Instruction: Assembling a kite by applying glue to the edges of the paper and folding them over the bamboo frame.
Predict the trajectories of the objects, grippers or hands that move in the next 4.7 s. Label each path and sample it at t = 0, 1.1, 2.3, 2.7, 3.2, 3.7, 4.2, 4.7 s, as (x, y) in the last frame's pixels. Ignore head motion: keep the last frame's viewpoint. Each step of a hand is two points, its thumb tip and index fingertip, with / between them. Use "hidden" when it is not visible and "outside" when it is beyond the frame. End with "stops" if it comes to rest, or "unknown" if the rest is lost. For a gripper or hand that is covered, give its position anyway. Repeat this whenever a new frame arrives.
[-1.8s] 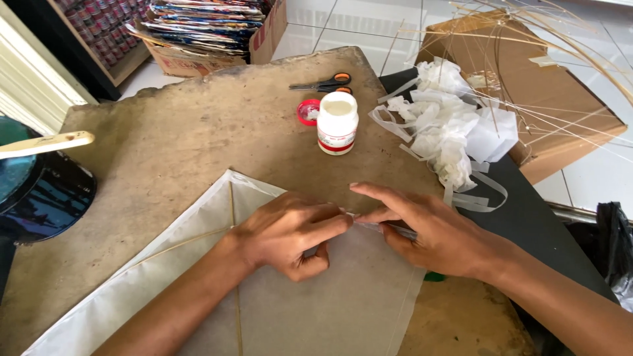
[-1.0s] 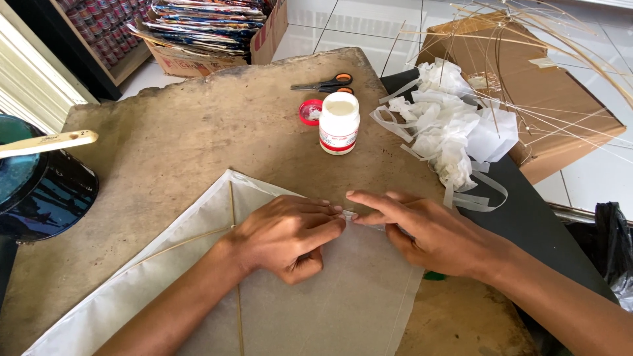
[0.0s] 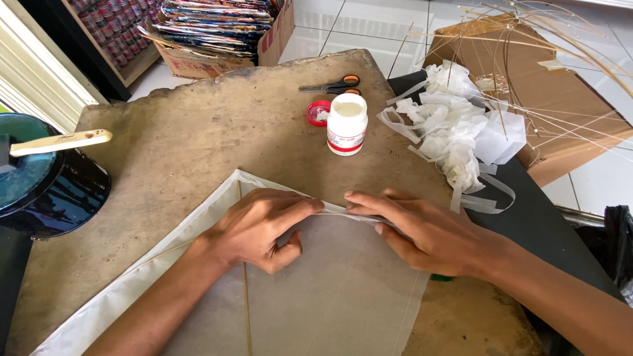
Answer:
white paper kite with bamboo frame: (249, 305) (249, 300) (244, 294) (245, 294) (245, 294) (245, 293) (246, 293) (252, 292)
left hand: (290, 233)/(318, 212) (280, 226)/(306, 207) (227, 213)/(235, 183) (222, 214)/(231, 176) (219, 214)/(221, 182) (220, 210)/(223, 177) (223, 206)/(222, 170) (227, 207)/(221, 170)
right hand: (379, 228)/(347, 195) (352, 237)/(316, 197) (286, 210)/(251, 185) (277, 201)/(246, 178) (272, 201)/(227, 172) (274, 202)/(232, 174) (268, 203)/(233, 176) (260, 187)/(248, 167)

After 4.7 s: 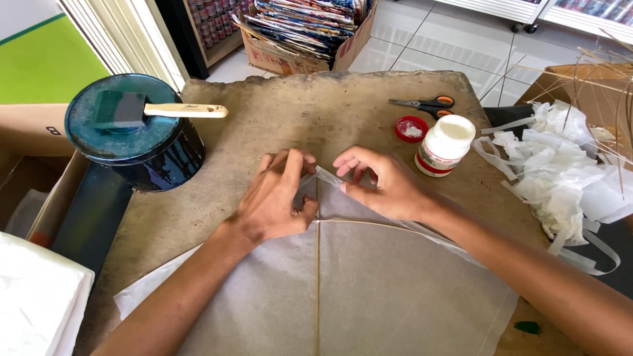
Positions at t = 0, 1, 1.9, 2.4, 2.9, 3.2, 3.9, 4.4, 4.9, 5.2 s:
left hand: (307, 201)/(313, 165) (300, 195)/(301, 156) (297, 190)/(303, 161) (295, 190)/(302, 162) (297, 193)/(302, 162) (295, 191)/(301, 162) (297, 196)/(305, 165) (293, 191)/(301, 159) (294, 193)/(306, 161) (293, 194)/(306, 161)
right hand: (343, 190)/(336, 167) (326, 185)/(321, 169) (327, 176)/(319, 169) (330, 175)/(318, 168) (328, 177)/(317, 168) (325, 176)/(316, 168) (329, 177)/(320, 168) (330, 176)/(326, 174) (343, 187)/(329, 185) (345, 185)/(324, 178)

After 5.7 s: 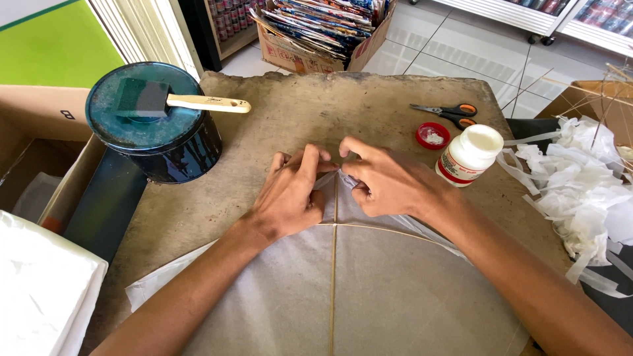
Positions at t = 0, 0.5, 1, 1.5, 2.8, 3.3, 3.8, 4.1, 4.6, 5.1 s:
left hand: (312, 196)/(327, 162) (307, 192)/(323, 160) (307, 189)/(318, 157) (309, 189)/(320, 160) (310, 196)/(329, 173) (311, 193)/(327, 169) (313, 189)/(331, 172) (320, 191)/(333, 183) (360, 233)/(359, 212) (361, 232)/(363, 208)
right hand: (364, 188)/(344, 170) (361, 186)/(343, 172) (368, 191)/(342, 177) (368, 186)/(343, 157) (368, 180)/(344, 141) (372, 185)/(343, 149) (371, 198)/(345, 162) (382, 201)/(353, 158) (412, 229)/(397, 181) (417, 229)/(384, 185)

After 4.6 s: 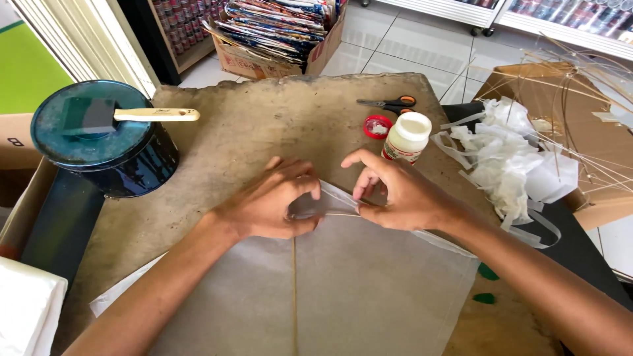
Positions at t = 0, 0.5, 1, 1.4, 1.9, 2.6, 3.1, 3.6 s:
white paper kite with bamboo frame: (296, 287) (296, 287) (295, 290) (294, 277) (290, 281) (295, 268) stops
left hand: (315, 221)/(312, 202) (316, 220)/(317, 198) (325, 223)/(316, 221) (307, 206)/(302, 204) (275, 214)/(286, 203) (233, 202)/(244, 192) (242, 200)/(246, 186) (249, 192)/(249, 184)
right hand: (361, 211)/(344, 170) (363, 209)/(330, 174) (371, 201)/(346, 155) (361, 192)/(347, 174) (359, 186)/(346, 173) (355, 190)/(344, 173) (356, 193)/(348, 173) (361, 193)/(356, 173)

